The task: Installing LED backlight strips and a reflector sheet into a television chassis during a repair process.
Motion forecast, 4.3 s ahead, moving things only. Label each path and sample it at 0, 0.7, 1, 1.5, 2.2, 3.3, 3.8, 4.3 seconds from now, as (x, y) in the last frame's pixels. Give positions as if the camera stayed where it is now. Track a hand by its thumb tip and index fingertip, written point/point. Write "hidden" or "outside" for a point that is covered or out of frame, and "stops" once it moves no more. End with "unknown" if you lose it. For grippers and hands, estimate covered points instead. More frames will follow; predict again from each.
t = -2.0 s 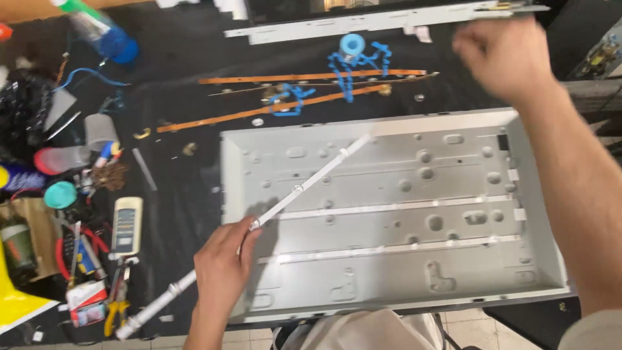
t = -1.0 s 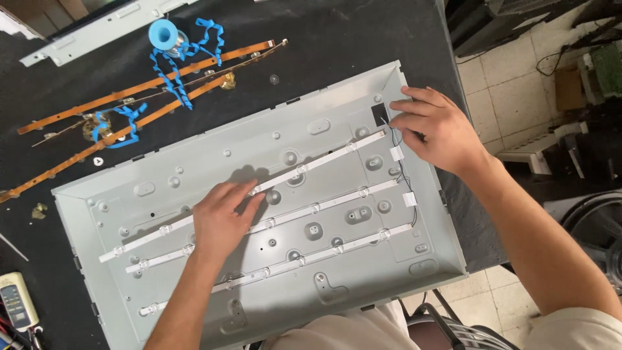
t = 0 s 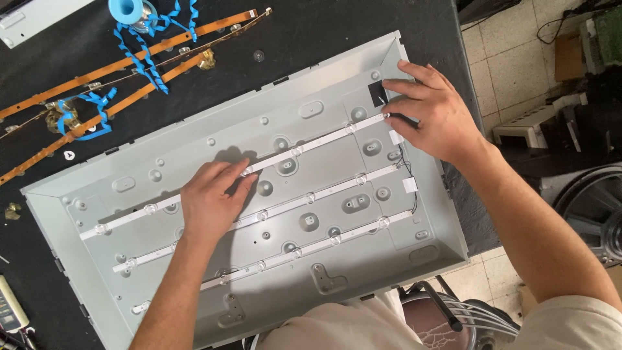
left hand: (253, 172)/(247, 162) (234, 176)/(221, 165) (207, 187)/(186, 173) (176, 193)/(162, 187) (165, 201)/(163, 196) (168, 199)/(163, 194) (168, 200)/(160, 192) (148, 209)/(144, 203)
right hand: (389, 116)/(385, 114) (387, 113)/(385, 114) (389, 113)/(387, 113) (388, 111)/(386, 111) (384, 113)/(386, 111) (316, 182)/(313, 145) (303, 185)/(312, 144) (305, 176)/(309, 145)

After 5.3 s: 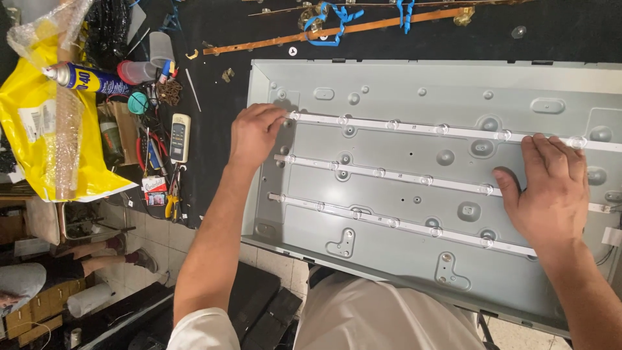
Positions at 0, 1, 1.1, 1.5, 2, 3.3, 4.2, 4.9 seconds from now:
left hand: (281, 119)/(285, 113) (342, 146)/(327, 126) (352, 153)/(330, 123) (372, 149)/(352, 123) (413, 163)/(386, 123) (560, 202)/(543, 135) (469, 208)/(450, 163) (426, 217)/(415, 174)
right hand: (498, 169)/(526, 140) (499, 169)/(527, 140) (499, 169)/(528, 140) (499, 170)/(527, 141) (490, 172)/(521, 139) (515, 171)/(535, 146) outside outside

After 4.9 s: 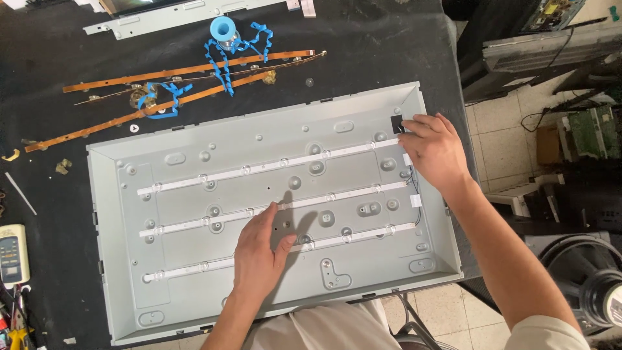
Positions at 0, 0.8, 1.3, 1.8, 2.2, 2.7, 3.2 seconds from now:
left hand: (291, 237)/(273, 205) (295, 240)/(277, 208) (303, 243)/(285, 210) (302, 246)/(283, 214) (304, 248)/(287, 216) (277, 257)/(258, 230) (221, 281)/(206, 260)

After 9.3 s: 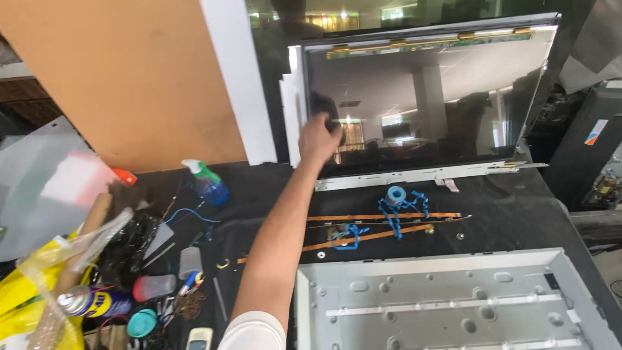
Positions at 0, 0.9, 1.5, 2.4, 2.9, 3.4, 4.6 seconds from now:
black-framed LCD panel: (423, 102) (424, 97) (431, 90) (422, 93) (418, 104) (418, 131) (421, 130)
white optical film sheet: hidden hidden hidden (365, 36) (365, 36) (365, 36) (412, 101)
left hand: (341, 130)/(328, 117) (339, 62)/(324, 51) (355, 64)/(329, 50) (357, 68)/(334, 51) (351, 111)/(340, 96) (281, 106)/(276, 99) (293, 111)/(287, 112)

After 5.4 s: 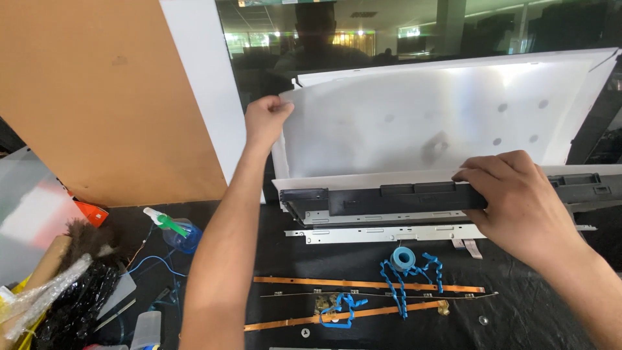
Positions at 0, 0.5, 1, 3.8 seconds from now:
black-framed LCD panel: (442, 196) (451, 200) (456, 202) (524, 158)
white optical film sheet: (432, 178) (439, 185) (442, 186) hidden
translucent diffuser sheet: (432, 126) (435, 176) (441, 183) hidden
left hand: (290, 104)/(288, 106) (300, 185)/(300, 183) (266, 132)/(280, 141) unknown
right hand: (477, 210)/(460, 177) (470, 217)/(463, 191) (483, 211)/(464, 192) (387, 219)/(365, 160)

